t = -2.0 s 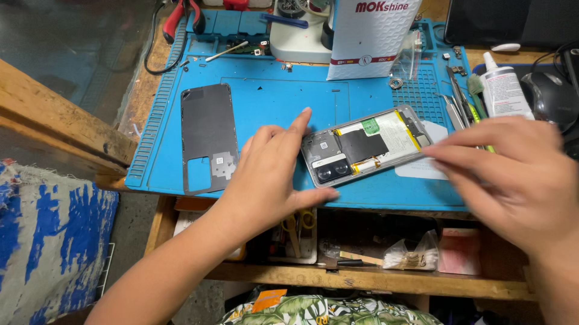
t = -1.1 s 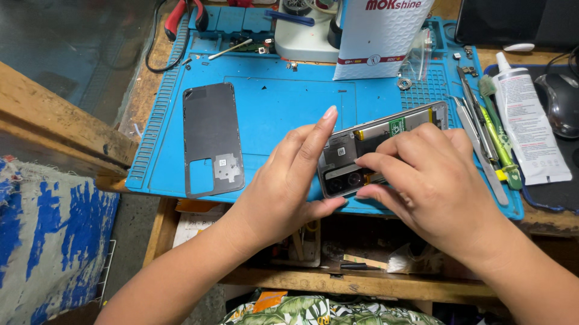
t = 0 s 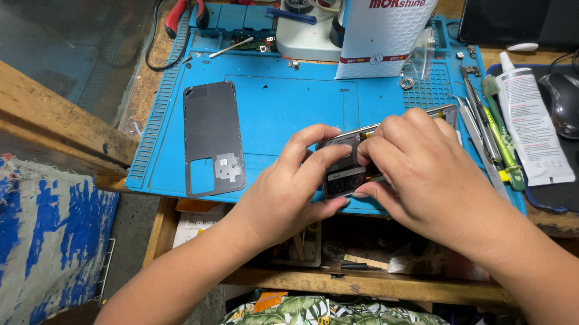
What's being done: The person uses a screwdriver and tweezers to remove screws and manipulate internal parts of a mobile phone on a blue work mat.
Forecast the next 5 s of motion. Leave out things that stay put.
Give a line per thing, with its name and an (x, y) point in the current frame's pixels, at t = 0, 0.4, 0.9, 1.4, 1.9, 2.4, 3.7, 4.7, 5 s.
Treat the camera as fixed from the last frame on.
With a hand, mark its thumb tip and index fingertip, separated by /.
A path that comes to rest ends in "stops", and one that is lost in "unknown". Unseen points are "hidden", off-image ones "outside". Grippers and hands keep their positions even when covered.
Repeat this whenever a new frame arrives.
small black camera lens cover: (346, 181) (345, 180) (346, 182) (351, 179) (350, 179) (348, 179) (244, 122) (199, 151) (199, 151)
left hand: (343, 204)/(345, 149) (342, 204)/(340, 167) (342, 203)/(343, 163) (342, 198)/(338, 153) (338, 198)/(338, 148) (335, 197)/(339, 148) (350, 192)/(350, 153) (341, 191)/(339, 125) (340, 191)/(339, 113)
right hand: (359, 195)/(367, 162) (359, 198)/(362, 158) (357, 195)/(365, 158) (358, 196)/(369, 159) (353, 194)/(349, 158) (360, 186)/(359, 166) (269, 128)/(247, 111) (413, 129)/(412, 109) (434, 173)/(420, 106)

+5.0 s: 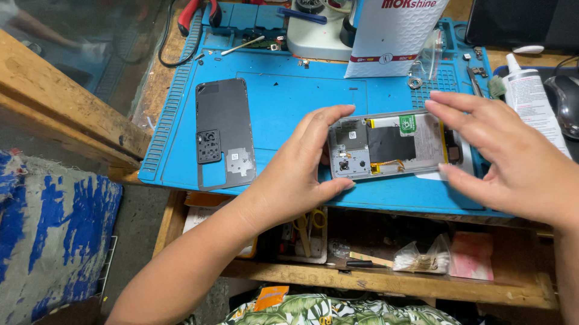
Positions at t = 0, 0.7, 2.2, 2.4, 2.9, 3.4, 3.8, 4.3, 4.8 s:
opened smartphone: (394, 144) (394, 157) (390, 157) (390, 157) (387, 156) stops
black and yellow screwdriver: hidden hidden (546, 110) (516, 89) (389, 85) (380, 92) (373, 97) (373, 94) (372, 102)
left hand: (349, 188)/(350, 109) (344, 190)/(350, 108) (336, 193)/(332, 106) (335, 193)/(330, 106) stops
right hand: (443, 171)/(431, 104) (425, 194)/(422, 127) (537, 130)/(551, 102) (512, 99)/(533, 62) (368, 102)/(400, 41) (359, 109)/(388, 58) (362, 114)/(363, 70) (366, 99)/(365, 71) (368, 92)/(378, 64)

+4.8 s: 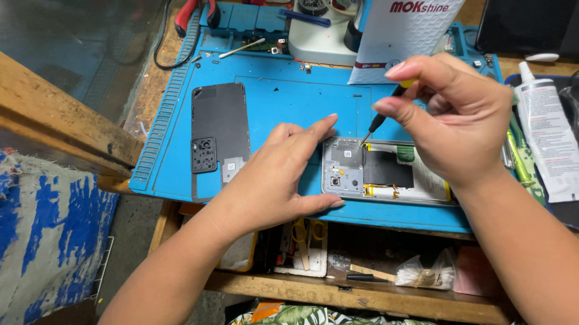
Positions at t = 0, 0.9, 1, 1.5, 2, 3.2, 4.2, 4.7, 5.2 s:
black and yellow screwdriver: (384, 113) (377, 114) (380, 112) (386, 112) (384, 111) (384, 104) (403, 115) (386, 131) (381, 142)
left hand: (339, 205)/(335, 114) (351, 206)/(329, 113) (352, 204)/(310, 105) (299, 195)/(289, 95) (258, 159)/(264, 81) (354, 145)/(354, 137) (356, 140)/(353, 138) (336, 116)/(333, 114) (336, 111)/(337, 105)
right hand: (380, 101)/(392, 71) (375, 136)/(379, 87) (377, 128)/(381, 86) (392, 106)/(392, 76) (381, 112)/(387, 77) (384, 110)/(384, 63) (401, 118)/(415, 67) (392, 137)/(390, 102) (375, 144)/(384, 118)

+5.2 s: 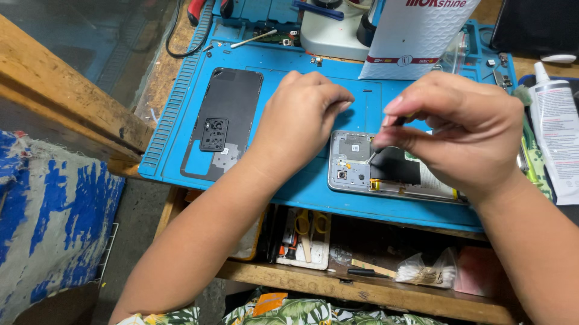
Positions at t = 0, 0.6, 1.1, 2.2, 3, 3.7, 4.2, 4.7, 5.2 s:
black and yellow screwdriver: (389, 135) (393, 134) (388, 137) (409, 124) (398, 128) (399, 156) (397, 167) (396, 166) (391, 161)
left hand: (345, 105)/(346, 99) (350, 126)/(353, 117) (361, 141)/(371, 125) (388, 148)/(394, 132) (368, 162)/(370, 156) (356, 121)/(357, 118) (344, 109)/(343, 108) (360, 161)/(404, 97) (393, 196)/(406, 85)
right hand: (383, 137)/(393, 111) (390, 139)/(399, 114) (395, 139)/(398, 112) (404, 132)/(402, 95) (398, 133)/(400, 98) (400, 160)/(406, 125) (412, 185)/(413, 163) (402, 172)/(410, 149) (398, 197)/(398, 162)

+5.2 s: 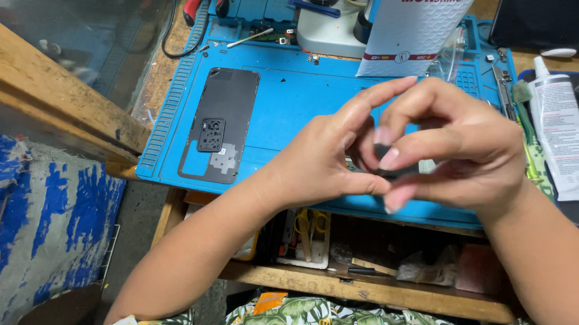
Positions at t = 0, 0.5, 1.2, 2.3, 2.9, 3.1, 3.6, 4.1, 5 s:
black and yellow screwdriver: (385, 159) (388, 156) (385, 159) (394, 161) (372, 157) (369, 155) (359, 163) (357, 157) (359, 155)
left hand: (389, 194)/(401, 81) (382, 184)/(401, 86) (395, 182)/(407, 84) (358, 179)/(369, 171) (329, 118)/(331, 117) (323, 111)/(326, 110) (327, 97)/(326, 94) (336, 97)/(340, 93) (349, 168)/(360, 152)
right hand: (393, 195)/(393, 159) (383, 175)/(383, 134) (395, 180)/(392, 146) (395, 173)/(410, 133) (372, 166)/(382, 124) (371, 163)/(376, 125) (357, 175)/(354, 143) (371, 150)/(353, 131) (379, 161)/(355, 126)

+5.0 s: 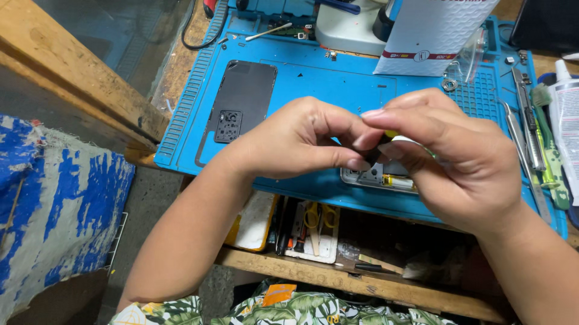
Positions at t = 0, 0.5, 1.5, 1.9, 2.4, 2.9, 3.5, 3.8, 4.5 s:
opened smartphone: (407, 162) (407, 162) (407, 162) (407, 162) (407, 162) (407, 162) (418, 170) stops
black and yellow screwdriver: (375, 152) (376, 156) (468, 99) (413, 119) (373, 135) (359, 155) (383, 154) stops
left hand: (363, 164)/(374, 150) (344, 176)/(350, 171) (352, 170)/(352, 173) (351, 162)/(351, 162) (335, 106)/(332, 106) (346, 115)/(346, 114) (355, 148)/(387, 125) (356, 197)/(392, 112) (361, 197)/(395, 112)
right hand: (394, 158)/(374, 122) (394, 164)/(378, 128) (464, 110)/(514, 55) (414, 126)/(435, 73) (380, 145)/(377, 103) (377, 158)/(362, 140) (382, 166)/(389, 129) (380, 162)/(380, 137) (396, 156)/(382, 132)

